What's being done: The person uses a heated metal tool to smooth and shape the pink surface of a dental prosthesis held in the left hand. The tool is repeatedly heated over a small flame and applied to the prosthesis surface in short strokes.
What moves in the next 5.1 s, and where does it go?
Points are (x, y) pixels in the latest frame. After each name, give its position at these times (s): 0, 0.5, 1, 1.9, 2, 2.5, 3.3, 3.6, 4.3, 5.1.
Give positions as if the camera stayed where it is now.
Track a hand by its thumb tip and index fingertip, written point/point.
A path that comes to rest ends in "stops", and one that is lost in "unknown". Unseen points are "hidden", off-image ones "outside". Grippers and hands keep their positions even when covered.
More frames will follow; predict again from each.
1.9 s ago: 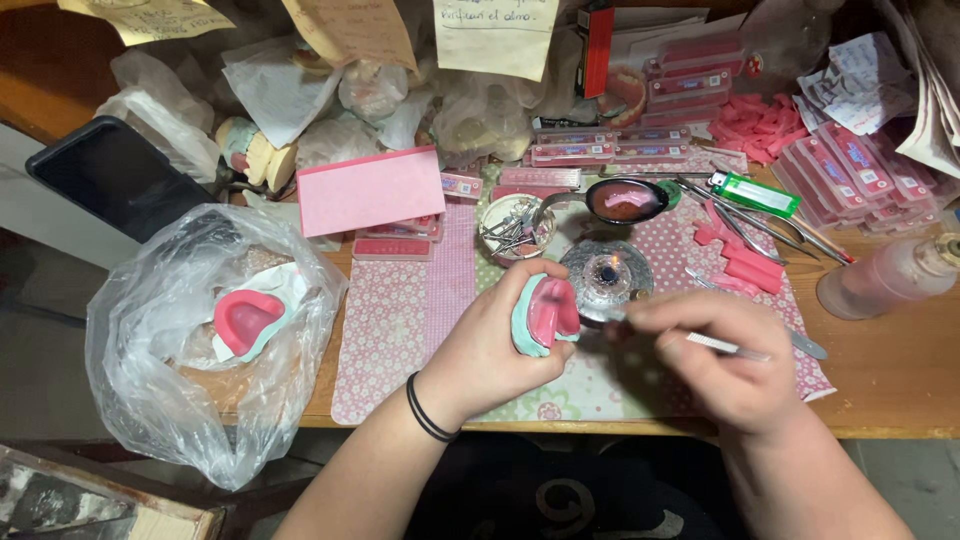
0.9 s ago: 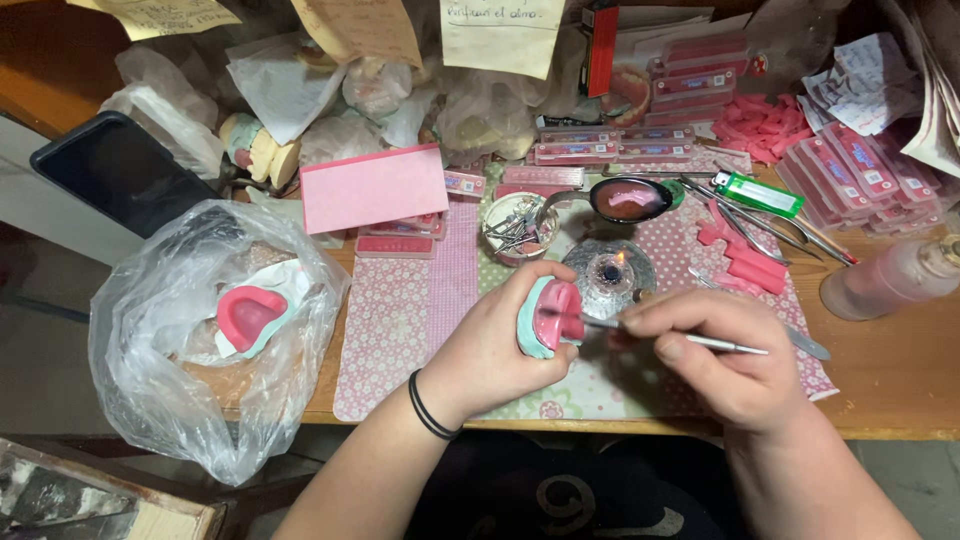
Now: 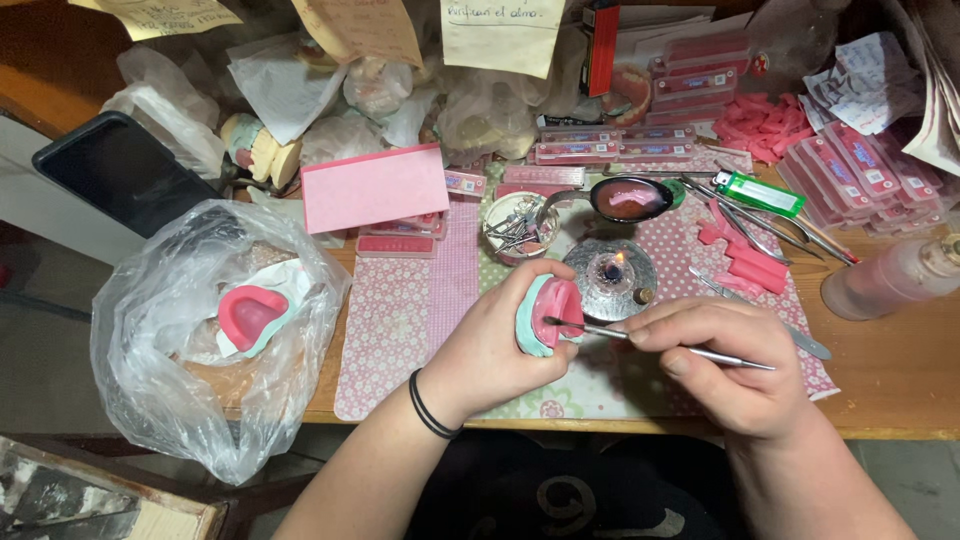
metal wax spatula: (665, 345) (666, 337) (664, 332) (754, 265) (745, 237) (753, 230) (693, 294) (702, 292) (708, 294) (697, 311)
pale teal dental cast: (528, 320) (526, 318) (529, 321) (529, 319) (527, 320) (531, 325) (536, 338) stops
pink U-shaped wax dental prosthesis: (557, 312) (556, 310) (558, 314) (556, 312) (556, 314) (561, 322) (566, 338) stops
left hand: (564, 351)/(570, 279) (569, 353)/(573, 280) (567, 356)/(570, 278) (561, 349)/(572, 273) (564, 353)/(571, 271) (559, 364)/(586, 277) (554, 373)/(598, 297) stops
right hand: (670, 357)/(641, 344) (672, 350)/(645, 333) (667, 345)/(641, 324) (745, 252)/(735, 246) (746, 225)/(733, 223) (774, 209)/(740, 216) (709, 283)/(686, 285) (718, 282)/(697, 278) (716, 284)/(703, 275) (704, 304)/(691, 287)

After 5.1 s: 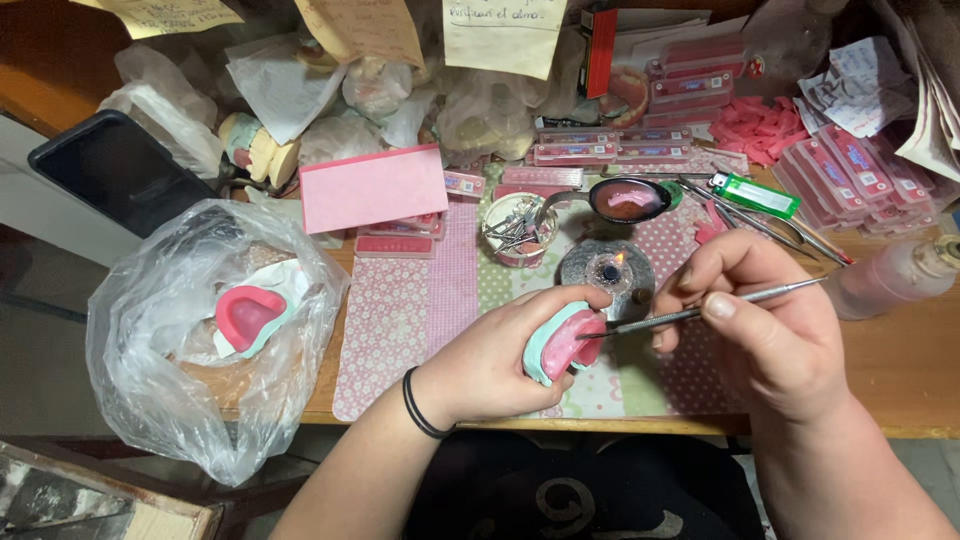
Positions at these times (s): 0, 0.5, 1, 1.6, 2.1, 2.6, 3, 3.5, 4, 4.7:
metal wax spatula: (702, 310) (720, 296) (714, 282) (713, 292) (678, 345) (672, 342) (679, 344) (676, 330) (665, 360) (666, 353)
pale teal dental cast: (538, 343) (538, 342) (531, 330) (527, 318) stops
pink U-shaped wax dental prosthesis: (571, 342) (572, 342) (563, 325) (556, 312) stops
left hand: (555, 379)/(602, 304) (556, 380)/(603, 304) (555, 366)/(587, 283) (559, 352)/(575, 270) stops
right hand: (709, 304)/(695, 287) (723, 290)/(713, 276) (739, 266)/(699, 266) (711, 284)/(700, 282) (678, 351)/(646, 336) (669, 352)/(640, 331) (670, 352)/(640, 323) (677, 333)/(648, 313) (660, 372)/(634, 352) (656, 364)/(633, 343)

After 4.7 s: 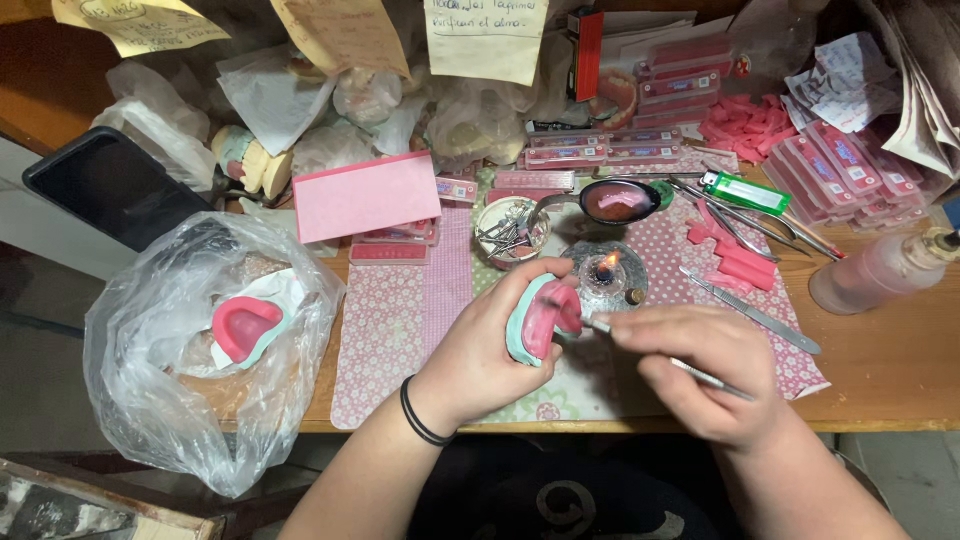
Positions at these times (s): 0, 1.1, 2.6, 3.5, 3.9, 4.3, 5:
metal wax spatula: (653, 351) (783, 260) (713, 302) (711, 315) stops
pale teal dental cast: (516, 322) (521, 277) (515, 279) (477, 311) (506, 332) (504, 340) (496, 334)
pink U-shaped wax dental prosthesis: (547, 315) (519, 265) (515, 268) (478, 307) (505, 330) (507, 345) (497, 337)
left hand: (549, 356)/(567, 269) (534, 312)/(521, 247) (530, 318)/(522, 244) (533, 356)/(468, 285) (485, 374)/(435, 275) (504, 378)/(473, 293) (491, 369)/(459, 314)
right hand: (645, 363)/(622, 342) (754, 258)/(735, 248) (686, 315)/(704, 287) (499, 376)/(494, 325) (544, 336)/(532, 297) (551, 332)/(537, 286) (531, 366)/(548, 283)

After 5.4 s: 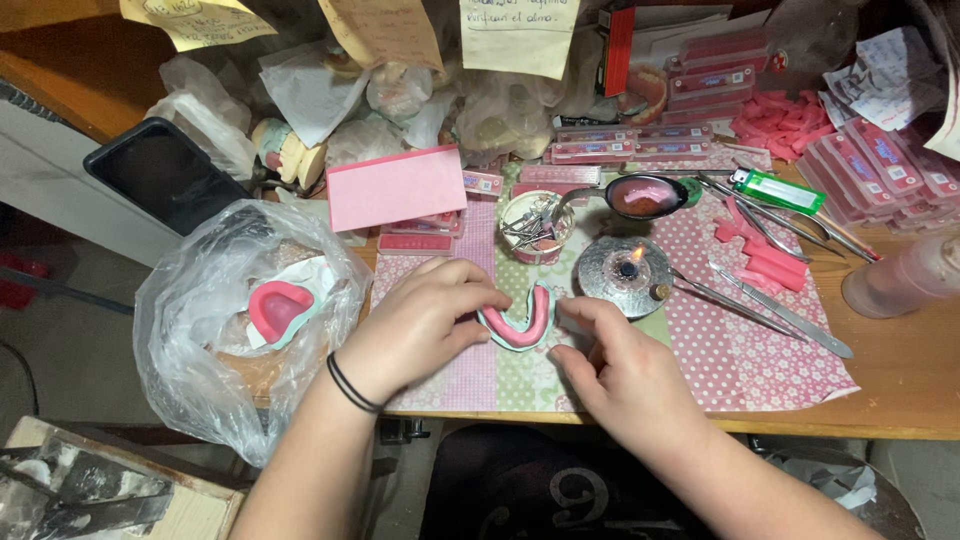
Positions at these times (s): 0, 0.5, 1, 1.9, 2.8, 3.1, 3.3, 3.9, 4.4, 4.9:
pink U-shaped wax dental prosthesis: (519, 330) (523, 332) (527, 338) (524, 312) (550, 309) (557, 294) (565, 298) (571, 289) stops
left hand: (496, 334)/(508, 307) (505, 338)/(500, 320) (511, 356)/(512, 338) (511, 334)/(516, 314) (544, 360)/(540, 316) (560, 326)/(554, 280) (568, 323)/(566, 273) (565, 320)/(564, 272) (565, 323)/(561, 277) (553, 316)/(545, 269)
right hand: (558, 356)/(565, 310) (542, 357)/(569, 315) (531, 372)/(569, 319) (553, 357)/(575, 300) (665, 327)/(676, 302) (736, 323)/(745, 321) (742, 309)/(731, 306) (708, 283)/(685, 271) (728, 287)/(695, 278) (729, 288)/(696, 279)

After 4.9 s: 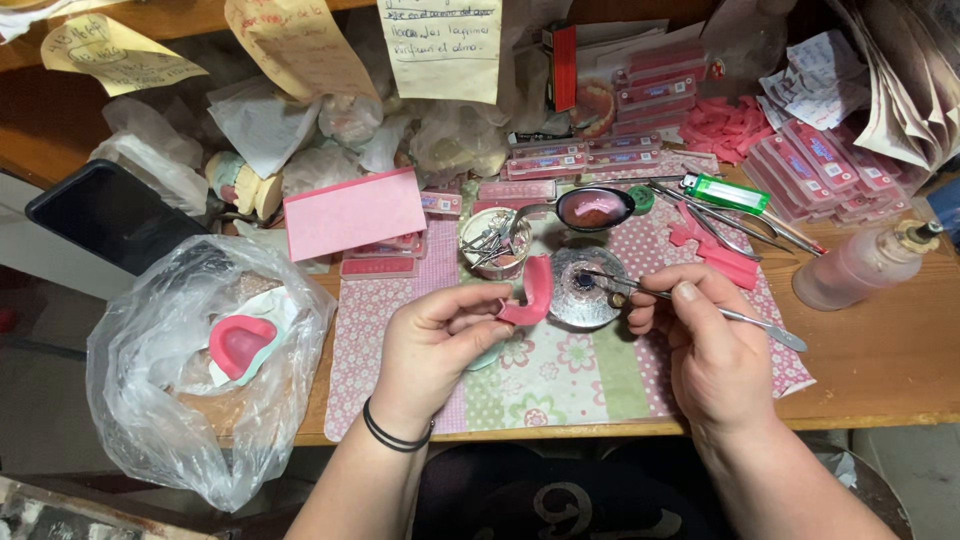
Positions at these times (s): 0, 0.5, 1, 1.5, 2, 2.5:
metal wax spatula: (679, 301) (677, 301) (670, 298) (667, 299) (605, 345) (603, 348)
left hand: (514, 329)/(503, 283) (515, 326)/(503, 279) (518, 331)/(507, 284) (513, 336)/(507, 295) (522, 340)/(523, 301) (527, 341)/(528, 305)
right hand: (679, 290)/(649, 283) (678, 291)/(650, 282) (677, 292)/(649, 283) (680, 291)/(652, 285) (644, 353)/(608, 340) (634, 354)/(602, 344)

